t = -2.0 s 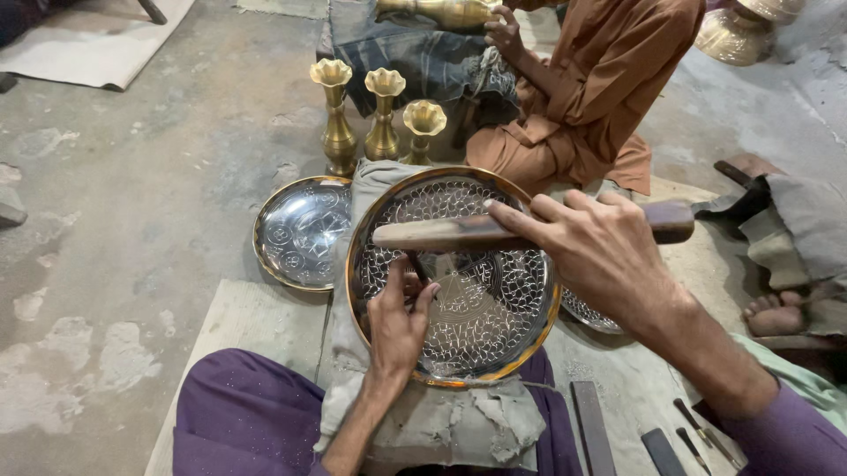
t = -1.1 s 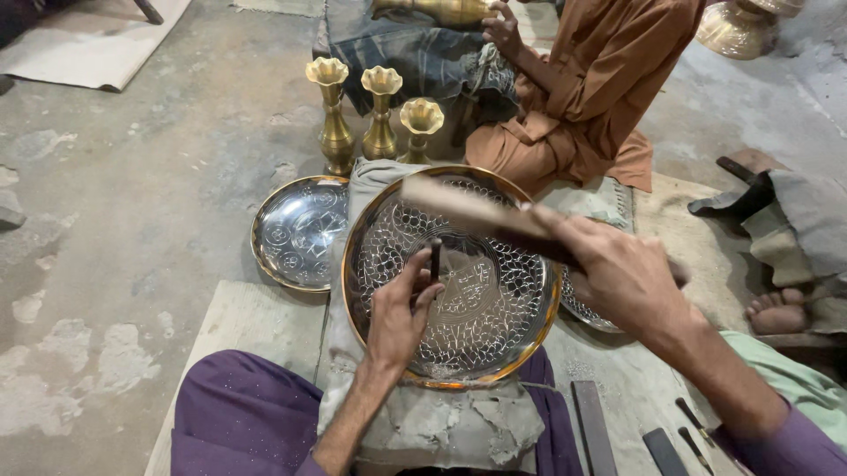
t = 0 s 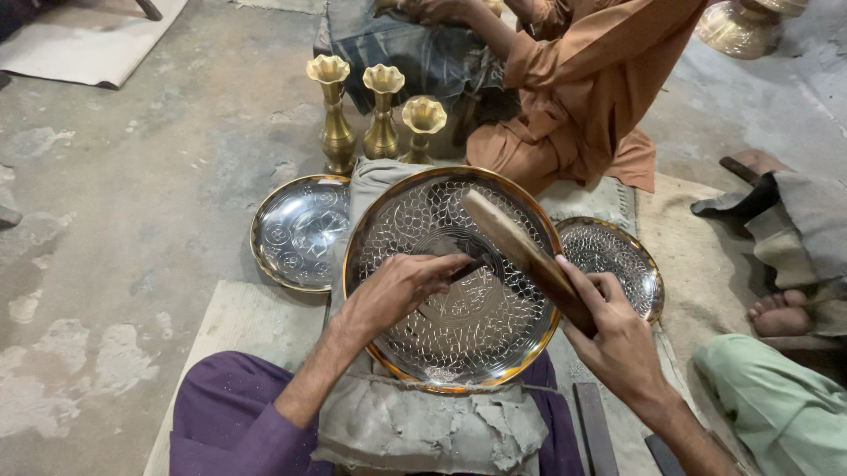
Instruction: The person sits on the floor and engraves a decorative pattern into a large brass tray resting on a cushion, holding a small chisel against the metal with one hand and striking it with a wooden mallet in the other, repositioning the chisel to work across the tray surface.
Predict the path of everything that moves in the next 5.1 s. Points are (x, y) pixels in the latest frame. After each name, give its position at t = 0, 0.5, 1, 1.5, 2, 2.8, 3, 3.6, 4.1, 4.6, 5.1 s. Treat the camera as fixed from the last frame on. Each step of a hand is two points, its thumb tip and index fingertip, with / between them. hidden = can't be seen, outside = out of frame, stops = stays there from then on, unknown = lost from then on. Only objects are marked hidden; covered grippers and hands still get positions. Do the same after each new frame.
long wooden mallet: (543, 272) (545, 297) (550, 291) (560, 256) (544, 242) (558, 270) (554, 278) (539, 236) (538, 215) (538, 211) (557, 227)
small dark chisel: (459, 274) (462, 279) (458, 270) (444, 259) (440, 258) (389, 219) (387, 204) (423, 244) (422, 244) (432, 238) (446, 240)
left hand: (447, 290)/(469, 256) (448, 289)/(475, 260) (441, 288)/(462, 251) (438, 281)/(443, 239) (440, 280)/(443, 246) (397, 224)/(392, 202) (395, 207)/(388, 183) (434, 256)/(418, 224) (433, 255)/(419, 229) (435, 254)/(431, 219) (442, 259)/(448, 221)
right hand: (564, 321)/(566, 259) (570, 353)/(572, 291) (573, 332)/(566, 271) (595, 307)/(574, 237) (590, 290)/(553, 222) (553, 318)/(564, 291) (543, 330)/(556, 306) (569, 282)/(558, 214) (550, 230)/(507, 179) (549, 241)/(530, 178) (590, 250)/(548, 198)

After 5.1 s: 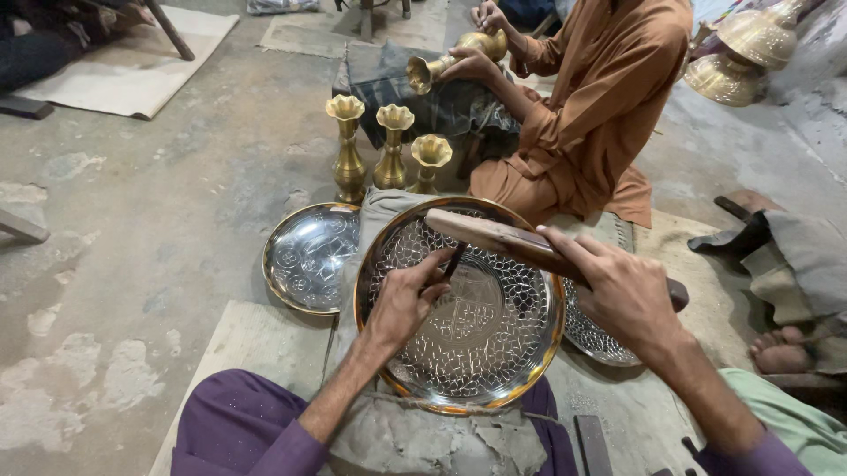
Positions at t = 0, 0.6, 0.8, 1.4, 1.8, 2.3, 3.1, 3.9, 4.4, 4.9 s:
long wooden mallet: (556, 257) (536, 234) (542, 242) (543, 334) (572, 357) (550, 347) (554, 275) (512, 223) (509, 227) (518, 231)
small dark chisel: (450, 266) (446, 265) (450, 267) (475, 301) (475, 313) (477, 306) (430, 268) stops
left hand: (446, 284)/(452, 248) (448, 286)/(446, 248) (444, 287)/(450, 252) (457, 305)/(490, 286) (456, 308)/(491, 299) (458, 306)/(486, 296) (434, 284)/(428, 251) stops
right hand: (588, 279)/(547, 228) (560, 276)/(558, 219) (572, 280)/(563, 224) (567, 384)/(574, 332) (565, 393)/(591, 353) (562, 393)/(576, 350) (572, 321)/(576, 261) (521, 237)/(492, 193) (542, 240)/(490, 197) (544, 235)/(500, 205)

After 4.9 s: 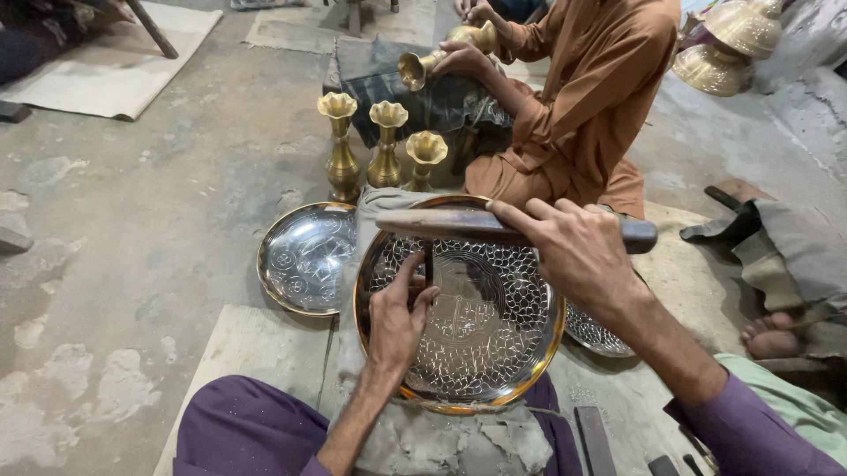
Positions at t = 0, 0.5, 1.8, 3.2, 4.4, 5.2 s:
long wooden mallet: (516, 227) (530, 234) (573, 262) (529, 232) (545, 242) (627, 345)
small dark chisel: (429, 267) (432, 267) (416, 266) (412, 274) (424, 264) (217, 376)
left hand: (434, 288)/(424, 252) (436, 290)/(427, 252) (423, 282)/(406, 250) (427, 283)/(410, 265) (429, 282)/(418, 246) (129, 473)/(86, 459)
right hand: (542, 230)/(498, 202) (546, 238)/(512, 206) (598, 292)/(577, 242) (534, 235)/(490, 205) (551, 252)/(521, 210) (672, 392)/(690, 374)

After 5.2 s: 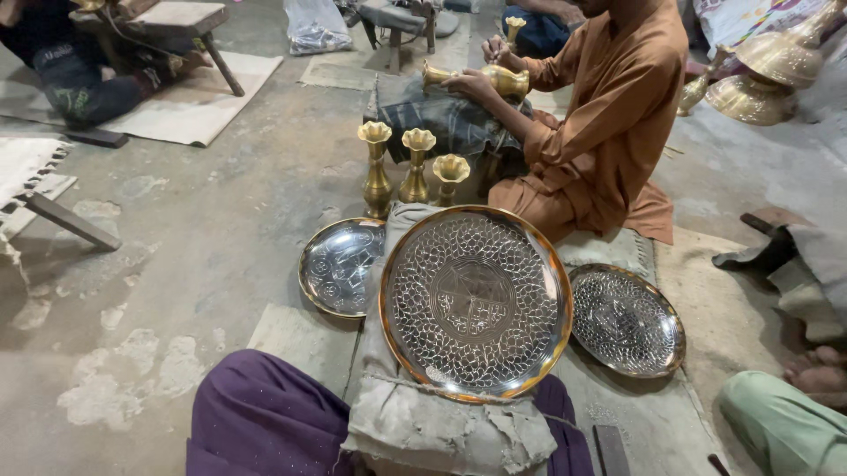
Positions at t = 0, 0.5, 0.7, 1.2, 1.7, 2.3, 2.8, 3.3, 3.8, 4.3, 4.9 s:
long wooden mallet: (647, 363) (689, 414) (668, 387) (580, 343) (605, 291) (595, 363) (589, 291) (554, 274) (520, 253) (524, 244) (501, 246)
small dark chisel: (259, 360) (96, 436) (228, 368) (364, 315) (439, 290) (466, 290) (479, 292) (475, 292) (466, 291) (465, 297) (458, 299)
left hand: (178, 448)/(145, 431) (136, 434)/(85, 412) (248, 385)/(220, 349) (371, 333)/(364, 291) (442, 307)/(436, 266) (469, 308)/(470, 271) (472, 308)/(485, 273) (472, 309)/(479, 272) (469, 310)/(465, 276) (465, 315)/(464, 281) (465, 313)/(459, 284)
right hand: (701, 419)/(720, 402) (688, 401)/(708, 389) (620, 410)/(636, 396) (547, 372)/(564, 351) (570, 318)/(590, 301) (522, 407)/(535, 397) (595, 349)/(613, 295) (601, 314)/(572, 254) (561, 296)/(535, 228) (564, 288)/(545, 217) (553, 283)/(522, 227)

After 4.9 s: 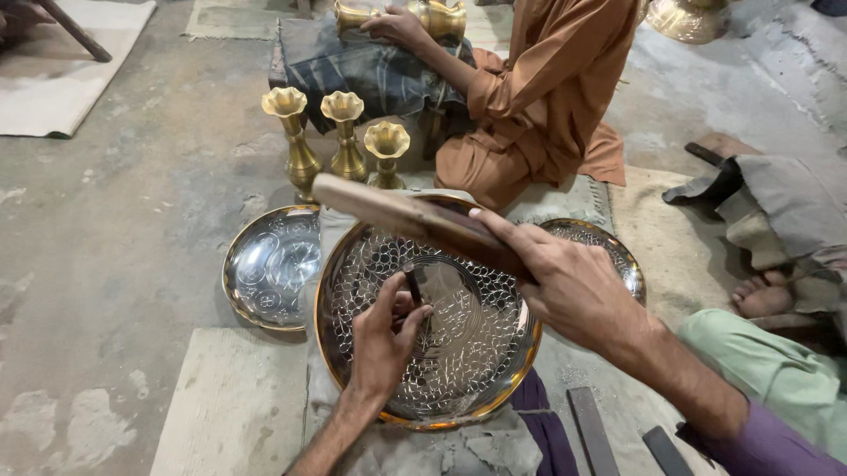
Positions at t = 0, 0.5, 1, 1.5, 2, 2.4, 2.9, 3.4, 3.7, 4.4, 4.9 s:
long wooden mallet: (457, 237) (498, 238) (535, 262) (527, 267) (531, 288) (585, 292) (551, 308) (545, 325) (576, 286) (524, 240) (508, 250)
small dark chisel: (416, 291) (440, 286) (452, 287) (458, 287) (470, 298) (472, 301) (483, 310) (475, 308) (438, 277) stops
left hand: (426, 305)/(415, 275) (441, 304)/(438, 266) (448, 308)/(455, 268) (448, 306)/(460, 267) (455, 317)/(479, 283) (454, 321)/(481, 285) (455, 325)/(488, 299) (437, 313)/(486, 289) (440, 299)/(440, 259) stops
right hand: (520, 272)/(478, 212) (537, 283)/(521, 220) (569, 312)/(565, 271) (570, 308)/(559, 266) (566, 335)/(568, 310) (561, 342)/(575, 324) (560, 353)/(571, 328) (564, 370)/(571, 339) (568, 344)/(586, 303) (563, 288)/(540, 223) (566, 285)/(524, 223)

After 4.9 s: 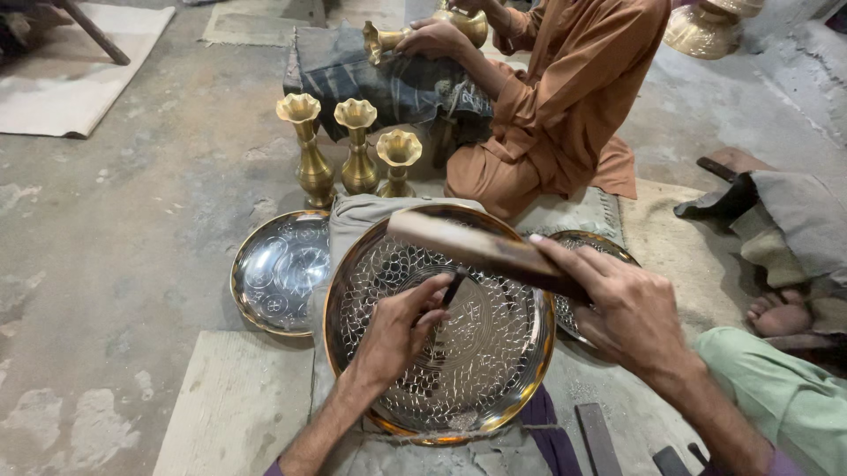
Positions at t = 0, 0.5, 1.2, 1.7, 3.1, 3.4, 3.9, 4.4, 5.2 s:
long wooden mallet: (519, 262) (500, 252) (518, 258) (528, 246) (557, 338) (582, 318) (582, 311) (604, 318) (558, 308)
small dark chisel: (450, 291) (437, 291) (452, 289) (456, 294) (477, 308) (457, 301) (468, 310) (476, 315) (441, 298)
left hand: (441, 309)/(451, 275) (442, 313)/(439, 279) (452, 313)/(453, 273) (453, 315)/(458, 274) (456, 326)/(485, 299) (448, 322)/(462, 279) (456, 331)/(477, 293) (457, 333)/(482, 300) (441, 317)/(444, 282)
right hand: (577, 299)/(536, 234) (536, 290)/(513, 223) (560, 304)/(547, 245) (573, 303)/(557, 252) (572, 391)/(581, 354) (576, 385)/(589, 341) (564, 367)/(581, 346) (564, 372)/(585, 348) (562, 363)/(580, 318)

